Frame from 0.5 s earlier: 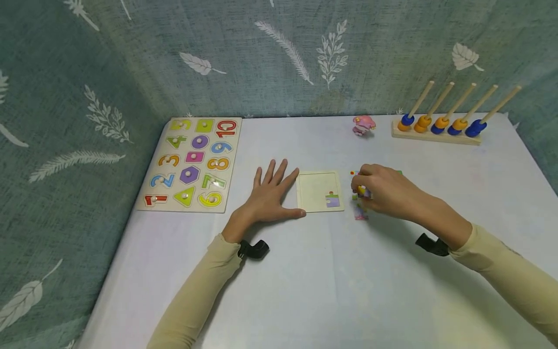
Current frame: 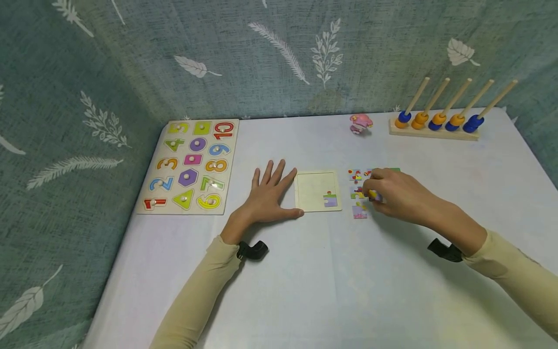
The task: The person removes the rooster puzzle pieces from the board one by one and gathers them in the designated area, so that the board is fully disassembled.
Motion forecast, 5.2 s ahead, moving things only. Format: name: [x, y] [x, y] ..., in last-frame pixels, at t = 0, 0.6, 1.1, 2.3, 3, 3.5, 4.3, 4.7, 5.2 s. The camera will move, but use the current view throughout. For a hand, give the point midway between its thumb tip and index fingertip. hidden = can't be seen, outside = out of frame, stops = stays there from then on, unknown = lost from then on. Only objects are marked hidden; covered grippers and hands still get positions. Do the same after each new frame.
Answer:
yellow and purple jigsaw piece: [374, 195] [383, 201] [381, 208] hidden hidden hidden hidden hidden hidden
right hand: [361, 200] [370, 209] [369, 214] [349, 204] [330, 199] [320, 202] [320, 201] [319, 203] [329, 202]

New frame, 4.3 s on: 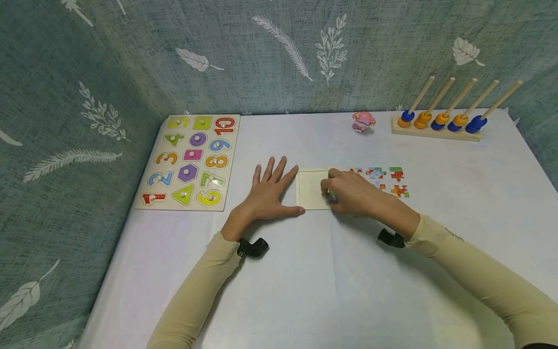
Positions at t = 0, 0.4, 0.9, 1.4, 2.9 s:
green and purple corner jigsaw piece: [330, 197] [329, 197] [342, 195] [359, 194] [403, 201]
right hand: [321, 199] [320, 201] [330, 200] [348, 199] [387, 204]

